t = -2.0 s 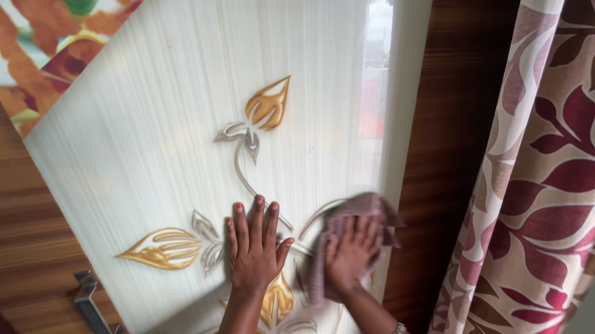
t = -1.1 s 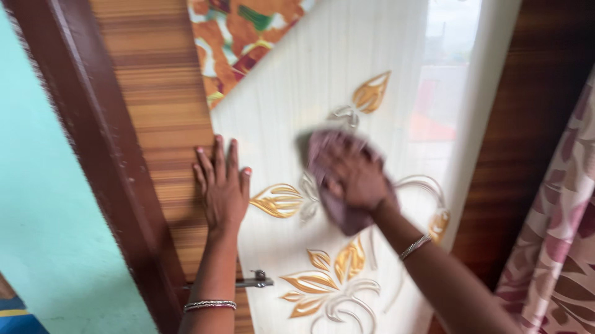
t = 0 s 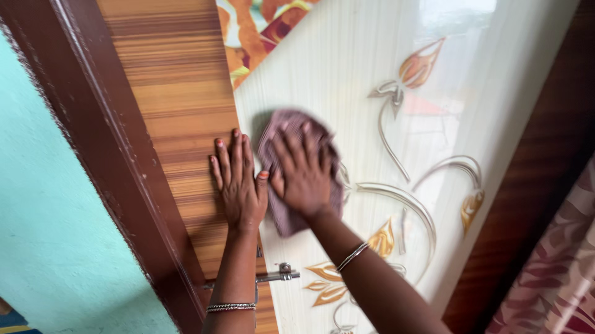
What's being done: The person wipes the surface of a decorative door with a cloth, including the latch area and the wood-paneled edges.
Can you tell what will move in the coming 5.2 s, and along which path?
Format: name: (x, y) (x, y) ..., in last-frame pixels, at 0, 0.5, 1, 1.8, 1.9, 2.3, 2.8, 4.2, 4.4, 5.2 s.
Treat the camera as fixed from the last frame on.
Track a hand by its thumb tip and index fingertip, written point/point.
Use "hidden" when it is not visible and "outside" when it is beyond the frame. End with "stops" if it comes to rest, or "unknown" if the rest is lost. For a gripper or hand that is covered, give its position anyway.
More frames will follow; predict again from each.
mauve cleaning cloth: (297, 169) (296, 255) (413, 146) (268, 119) (251, 137) (322, 109) (530, 70) (315, 61) (296, 67) (219, 88)
left hand: (264, 170)/(242, 135) (258, 186)/(240, 159) (260, 185)/(243, 159) (253, 194)/(231, 165) (254, 193)/(232, 173) (250, 187)/(229, 165) (252, 187)/(231, 164) (244, 192)/(227, 170) (245, 190)/(228, 168) (249, 190)/(238, 176)
right hand: (274, 170)/(275, 135) (268, 260)/(262, 238) (390, 149)/(390, 112) (235, 126)/(234, 79) (209, 146)/(202, 100) (293, 111)/(283, 72) (518, 55)/(539, 18) (257, 59)/(251, 7) (303, 12)/outside (186, 94)/(176, 47)

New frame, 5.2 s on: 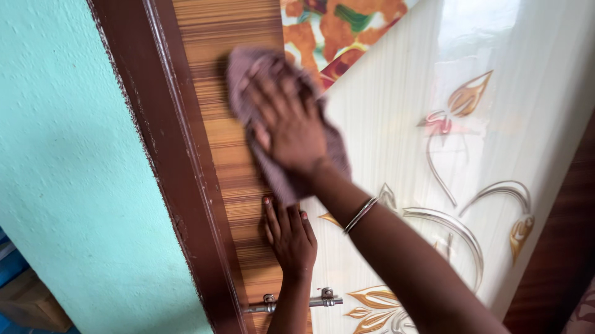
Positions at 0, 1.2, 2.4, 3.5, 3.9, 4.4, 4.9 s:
mauve cleaning cloth: (284, 121) (404, 170) (236, 106) (339, 168) (420, 125) (548, 87) outside
left hand: (302, 215)/(290, 201) (302, 217)/(286, 195) (310, 221)/(283, 201) (293, 204)/(268, 184) (306, 198)/(273, 179) (324, 189)/(287, 178) (513, 140)/(500, 104)
right hand: (254, 126)/(250, 86) (383, 174)/(376, 145) (203, 109)/(194, 64) (320, 171)/(315, 139) (394, 119)/(408, 83) (530, 74)/(549, 40) outside

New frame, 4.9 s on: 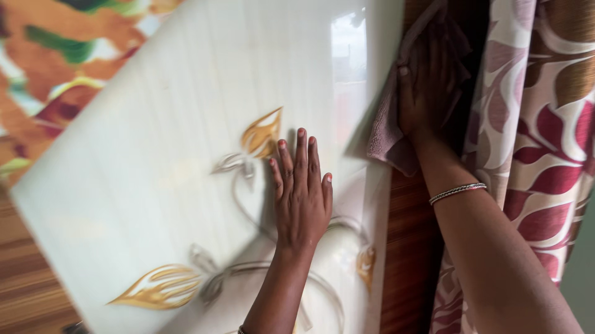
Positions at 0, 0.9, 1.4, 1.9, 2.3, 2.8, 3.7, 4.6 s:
mauve cleaning cloth: (420, 88) (432, 148) (415, 243) (379, 261) (368, 118) (348, 122) (303, 311) (245, 56)
left hand: (325, 177)/(303, 140) (340, 175)/(320, 144) (333, 207)/(320, 178) (332, 208)/(319, 179) (328, 209)/(313, 182) (318, 226)/(308, 198) (214, 235)/(205, 202) (207, 237)/(201, 207)
right hand: (403, 68)/(421, 35) (424, 134)/(437, 105) (411, 233)/(425, 212) (357, 248)/(380, 225) (334, 110)/(353, 68) (316, 112)/(332, 70) (279, 307)/(294, 277) (193, 5)/outside

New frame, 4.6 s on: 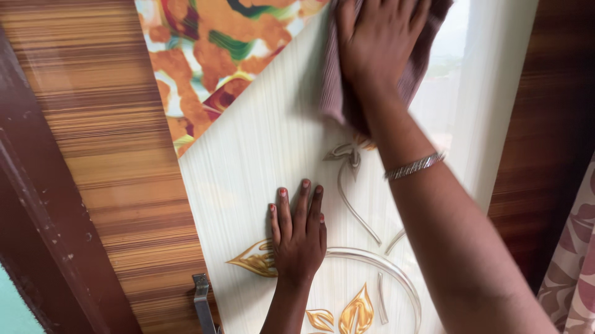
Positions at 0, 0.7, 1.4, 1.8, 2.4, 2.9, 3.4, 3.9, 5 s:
mauve cleaning cloth: (377, 51) (322, 297) (292, 97) (282, 52) (229, 250) (269, 289) (204, 102) (161, 97) (172, 262)
left hand: (317, 215)/(316, 187) (226, 211)/(222, 185) (211, 210)/(188, 177) (207, 212)/(187, 180) (161, 248)/(146, 215) (198, 265)/(169, 235) (199, 268)/(173, 237) (196, 266)/(175, 238) (119, 306)/(108, 275)
right hand: (343, 6)/outside (296, 294)/(295, 267) (251, 91)/(264, 35) (235, 15)/outside (199, 249)/(193, 214) (235, 295)/(229, 261) (158, 103)/(142, 42) (111, 86)/(101, 24) (150, 287)/(120, 267)

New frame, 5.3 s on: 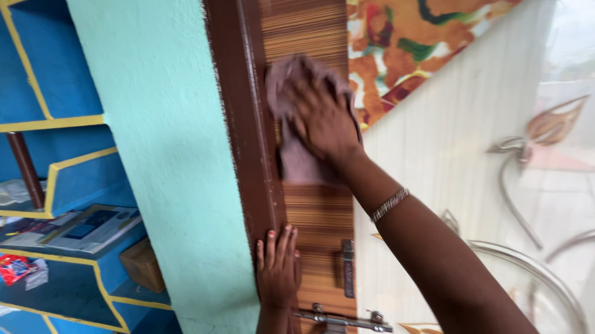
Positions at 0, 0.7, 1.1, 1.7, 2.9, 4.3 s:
mauve cleaning cloth: (311, 119) (306, 165) (315, 234) (354, 314) (398, 268) (410, 277)
left hand: (295, 253)/(291, 230) (292, 257)/(292, 238) (291, 256)/(293, 241) (327, 274)/(331, 263) (349, 267)/(338, 262) (344, 286)/(343, 278)
right hand: (292, 120)/(283, 89) (292, 171)/(286, 139) (294, 251)/(297, 224) (324, 313)/(314, 294) (388, 287)/(369, 256) (392, 285)/(388, 277)

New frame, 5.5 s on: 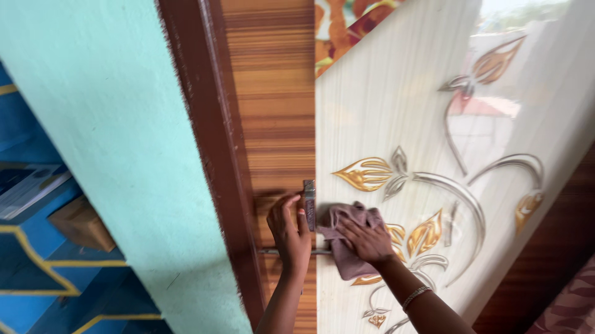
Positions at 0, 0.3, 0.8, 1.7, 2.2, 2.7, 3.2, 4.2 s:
mauve cleaning cloth: (355, 238) (434, 199) (345, 163) (528, 134) outside outside (509, 206) (532, 255)
left hand: (301, 209)/(297, 198) (331, 168)/(325, 144) (325, 167)/(306, 138) (363, 150)/(338, 129) (435, 166)/(417, 141) (434, 164)/(415, 141) (439, 172)/(415, 145) (457, 214)/(458, 191)
right hand: (347, 240)/(340, 227) (422, 189)/(442, 172) (329, 169)/(337, 145) (511, 123)/(533, 98) outside (588, 206)/outside (488, 203)/(514, 189) (529, 241)/(557, 235)

